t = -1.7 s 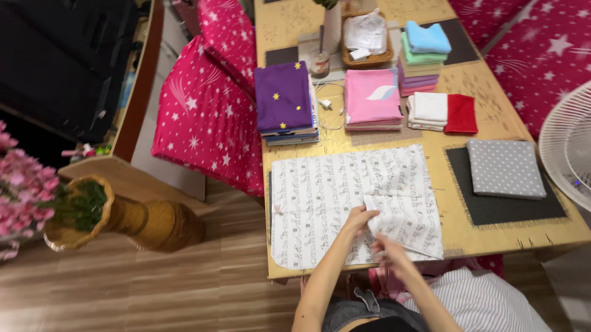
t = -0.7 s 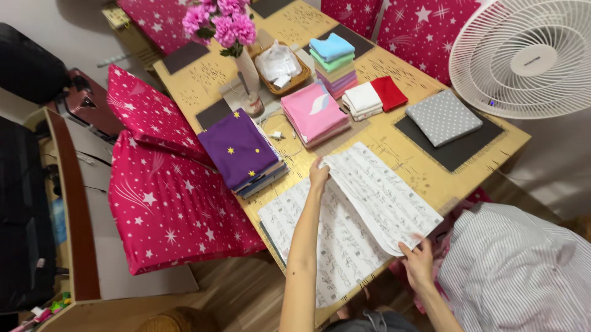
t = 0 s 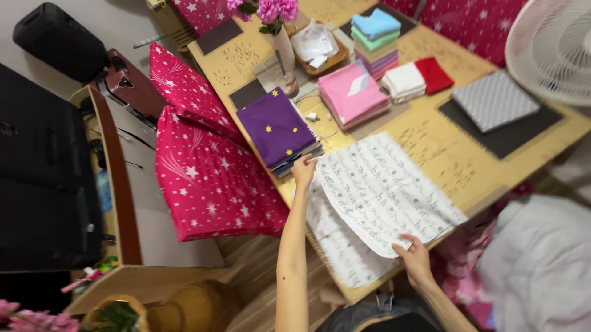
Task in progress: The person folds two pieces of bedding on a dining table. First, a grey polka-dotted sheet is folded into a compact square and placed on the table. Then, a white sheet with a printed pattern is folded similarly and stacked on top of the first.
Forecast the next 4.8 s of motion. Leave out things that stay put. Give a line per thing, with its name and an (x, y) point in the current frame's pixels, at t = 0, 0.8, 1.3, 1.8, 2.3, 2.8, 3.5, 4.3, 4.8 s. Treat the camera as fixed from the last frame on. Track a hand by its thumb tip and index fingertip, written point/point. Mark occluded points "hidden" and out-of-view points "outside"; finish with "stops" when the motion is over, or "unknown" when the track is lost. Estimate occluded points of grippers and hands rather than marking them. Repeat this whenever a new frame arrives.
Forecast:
white sheet with animal print: (379, 203) (385, 201) (385, 211) (382, 215) (383, 213) (384, 212) (368, 202) (374, 212) (374, 212)
left hand: (314, 160)/(310, 156) (317, 214)/(319, 214) (309, 232)/(309, 232) (301, 233)/(301, 233) (306, 237)/(304, 236) (314, 247)/(310, 246) (340, 285)/(333, 282) (383, 251)/(365, 226) (371, 221)/(360, 206)
right hand: (393, 247)/(401, 235) (420, 227)/(426, 212) (428, 265)/(445, 256) (424, 275)/(436, 266) (405, 267)/(425, 263) (434, 258)/(450, 245) (424, 194)/(423, 181) (410, 223)/(419, 191) (369, 219)/(362, 201)

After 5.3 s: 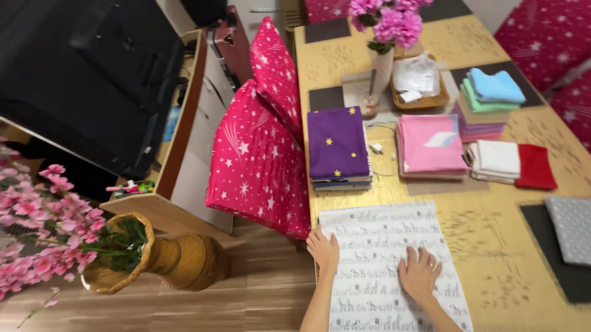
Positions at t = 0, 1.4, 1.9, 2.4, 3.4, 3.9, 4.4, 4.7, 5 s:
left hand: (334, 232)/(319, 224) (360, 216)/(352, 198) (357, 213)/(348, 196) (358, 213)/(349, 195) (364, 209)/(359, 193) (358, 227)/(348, 212) (360, 263)/(350, 245) (376, 285)/(368, 266) (356, 305)/(346, 283)
right hand: (400, 258)/(409, 242) (399, 203)/(402, 186) (424, 186)/(433, 191) (370, 219)/(364, 203) (380, 216)/(377, 201) (410, 222)/(416, 204) (433, 256)/(441, 236) (408, 277)/(409, 257) (434, 301)/(438, 278)

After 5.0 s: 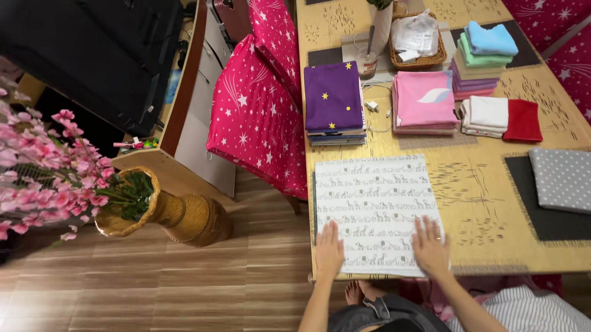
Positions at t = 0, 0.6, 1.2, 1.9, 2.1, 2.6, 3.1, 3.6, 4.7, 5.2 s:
left hand: (341, 239)/(333, 221) (334, 244)/(324, 227) (336, 245)/(326, 228) (407, 255)/(407, 235) (372, 243)/(369, 225) (339, 237)/(330, 221) (339, 235)/(329, 219) (341, 232)/(331, 215) (341, 196)/(333, 183) (342, 194)/(334, 181)
right hand: (411, 234)/(417, 215) (394, 250)/(394, 230) (372, 254)/(371, 236) (413, 244)/(418, 224) (412, 244)/(417, 224) (400, 243)/(409, 225) (407, 231)/(415, 213) (365, 222)/(364, 206) (396, 212)/(401, 195) (381, 179)/(382, 163)

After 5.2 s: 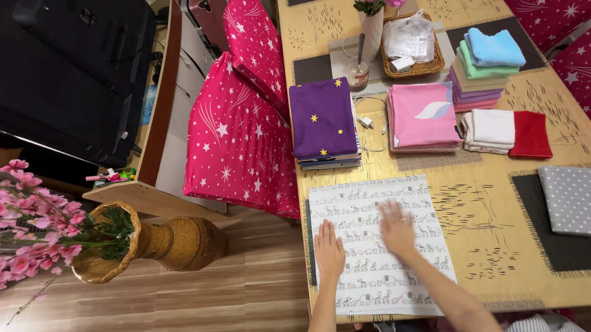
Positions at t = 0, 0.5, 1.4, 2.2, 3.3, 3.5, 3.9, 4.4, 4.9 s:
white sheet with animal print: (379, 244) (379, 244) (379, 244) (378, 226) (383, 255) (384, 258) stops
left hand: (339, 237)/(330, 222) (386, 229)/(381, 210) (330, 202)/(321, 187) (315, 187)/(312, 181) (320, 299)/(321, 296) (322, 305)/(323, 301) (326, 300)/(330, 291) (357, 278)/(351, 258) (357, 278)/(350, 258)
right hand: (381, 219)/(381, 201) (404, 214)/(407, 195) (358, 196)/(356, 181) (423, 174)/(425, 166) (458, 287)/(461, 283) (457, 292)/(461, 287) (451, 292)/(455, 283) (409, 285)/(416, 262) (369, 283)/(371, 260)

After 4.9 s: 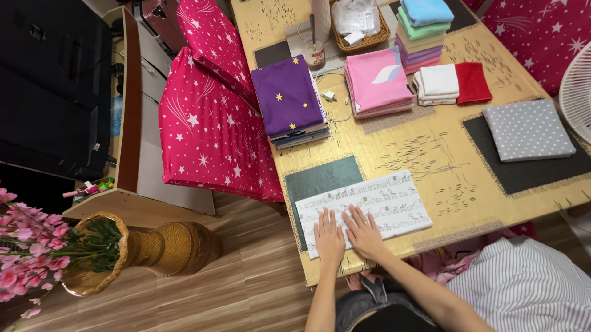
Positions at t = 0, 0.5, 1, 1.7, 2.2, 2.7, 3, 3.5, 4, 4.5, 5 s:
white sheet with animal print: (363, 214) (363, 214) (363, 214) (363, 214) (363, 214) (363, 214) (365, 212) (344, 204) (343, 136) (360, 215) (351, 192)
left hand: (339, 227)/(331, 211) (339, 226)/(331, 210) (338, 226)/(330, 210) (334, 200)/(326, 186) (314, 207)/(303, 194) (314, 206)/(301, 194) (317, 226)/(299, 222) (298, 217)/(293, 197) (305, 160)/(304, 149) (342, 254)/(349, 252) (327, 197)/(325, 195)
right hand: (351, 230)/(350, 210) (385, 209)/(395, 191) (372, 194)/(371, 176) (373, 192)/(374, 174) (325, 218)/(319, 203) (383, 179)/(386, 161) (363, 194)/(355, 178) (331, 182)/(328, 179) (372, 124)/(367, 117) (399, 241)/(387, 229) (373, 186)/(374, 185)

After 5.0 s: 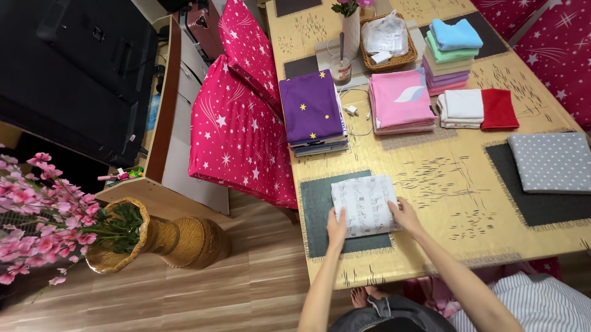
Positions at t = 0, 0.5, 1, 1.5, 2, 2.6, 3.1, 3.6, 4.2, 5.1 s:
white sheet with animal print: (366, 206) (363, 207) (363, 203) (364, 200) (364, 200) (364, 200) (363, 213) (363, 218) (449, 201) (569, 148)
left hand: (341, 208)/(339, 206) (340, 207)/(338, 205) (340, 200)/(335, 197) (372, 199)/(361, 182) (373, 198)/(364, 181) (363, 199)/(352, 184) (344, 236)/(336, 236) (345, 231)/(321, 225) (424, 191)/(423, 185) (538, 127)/(528, 118)
right hand: (388, 202)/(389, 202) (387, 196)/(392, 197) (385, 192)/(392, 192) (381, 189)/(386, 197) (382, 174)/(387, 167) (378, 205)/(388, 189) (390, 219)/(395, 231) (376, 234)/(396, 219) (482, 218)/(472, 214) (584, 165)/(582, 165)

